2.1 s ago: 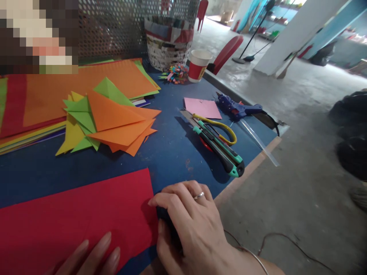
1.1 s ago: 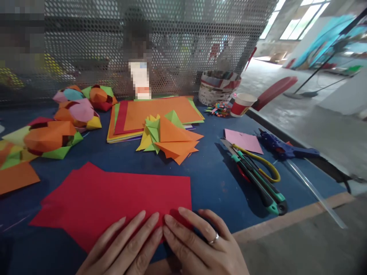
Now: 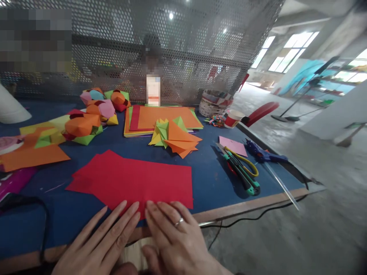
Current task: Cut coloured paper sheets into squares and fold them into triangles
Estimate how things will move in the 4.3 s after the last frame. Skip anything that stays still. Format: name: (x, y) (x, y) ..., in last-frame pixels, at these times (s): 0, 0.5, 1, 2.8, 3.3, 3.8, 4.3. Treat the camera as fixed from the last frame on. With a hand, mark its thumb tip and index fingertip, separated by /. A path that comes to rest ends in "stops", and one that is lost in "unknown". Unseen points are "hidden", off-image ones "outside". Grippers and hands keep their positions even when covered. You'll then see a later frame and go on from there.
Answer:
red paper square with diagonal crease: (114, 180) (116, 179) (116, 179) (116, 179) (144, 194) (152, 202) (153, 201)
right hand: (144, 242)/(145, 211) (184, 224)/(171, 207) (196, 217)/(185, 204) (195, 211)/(186, 201) (179, 234)/(174, 224) (183, 224)/(166, 213) (176, 216)/(155, 204)

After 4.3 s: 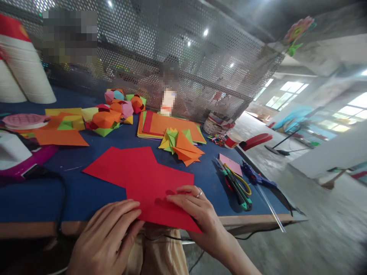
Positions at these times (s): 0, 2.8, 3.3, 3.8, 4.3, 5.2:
red paper square with diagonal crease: (158, 199) (150, 176) (147, 175) stops
left hand: (136, 220)/(141, 214) (139, 209)/(161, 199) (126, 220)/(149, 212) (124, 226)/(149, 214) (120, 223)/(150, 215) (110, 232)/(141, 221)
right hand: (179, 214)/(164, 199) (167, 193)/(166, 180) (167, 193)/(164, 183) (157, 203)/(174, 176) (178, 200)/(185, 177) (161, 201)/(168, 180)

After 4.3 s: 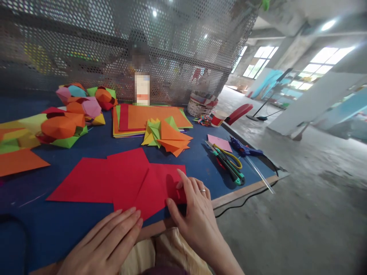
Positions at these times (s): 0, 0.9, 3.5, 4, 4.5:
red paper square with diagonal crease: (131, 181) (132, 180) (131, 182) (139, 181) (139, 181)
green and black utility knife: (226, 162) (226, 162) (226, 162) (226, 162) (223, 155)
left hand: (110, 246)/(144, 225) (98, 262)/(134, 236) unknown
right hand: (173, 197)/(175, 172) (155, 204)/(157, 180) (144, 212)/(160, 170) (176, 193)/(180, 167) (224, 162)/(227, 151)

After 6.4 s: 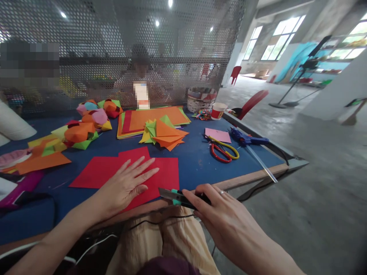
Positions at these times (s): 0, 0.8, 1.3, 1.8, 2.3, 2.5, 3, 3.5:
red paper square with diagonal crease: (136, 172) (137, 173) (137, 177) (137, 177) (135, 170) (130, 164) (123, 166) (123, 166)
green and black utility knife: (185, 199) (186, 197) (187, 194) (186, 195) (190, 182) (201, 159) (196, 160) (196, 160)
left hand: (148, 185)/(158, 170) (150, 184)/(156, 168) (140, 166)/(137, 152) (138, 156)/(134, 150) (136, 158)/(138, 150) (131, 195)/(139, 183) (123, 214)/(135, 196) (122, 215)/(136, 201)
right hand: (204, 209)/(183, 193) (201, 207)/(183, 193) (201, 203)/(186, 188) (198, 203)/(183, 189) (202, 191)/(191, 176) (206, 167)/(201, 154) (173, 170)/(171, 168) (182, 153)/(182, 152)

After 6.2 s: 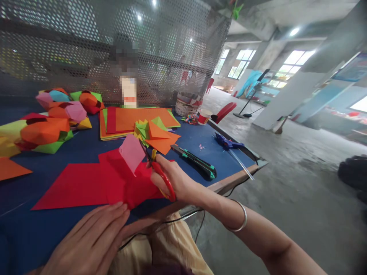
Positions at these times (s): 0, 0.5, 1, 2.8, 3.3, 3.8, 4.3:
scissors with red and yellow handles: (158, 173) (173, 168) (165, 231) (226, 143) (131, 198) (112, 199) (142, 181)
small pink paper: (132, 153) (149, 149) (106, 191) (201, 145) stops
left hand: (108, 237)/(127, 220) (118, 233)/(129, 216) (119, 191)/(101, 164) unknown
right hand: (150, 182)/(155, 173) (161, 167)/(161, 165) outside/(147, 231) (213, 135)/(209, 138) (122, 179)/(127, 189) (105, 187)/(114, 191) (136, 171)/(141, 175)

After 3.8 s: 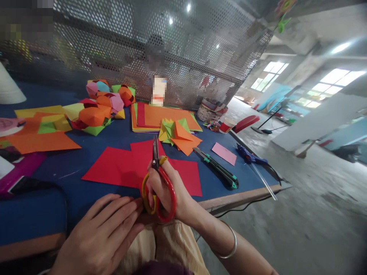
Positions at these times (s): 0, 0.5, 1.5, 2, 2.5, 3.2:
scissors with red and yellow handles: (158, 183) (176, 173) (185, 174) (241, 164) (249, 168) (258, 172)
right hand: (145, 172)/(152, 178) (167, 164)/(171, 169) (172, 165)/(176, 170) (224, 152)/(222, 153) (242, 165)/(237, 162) (224, 179)/(220, 166)

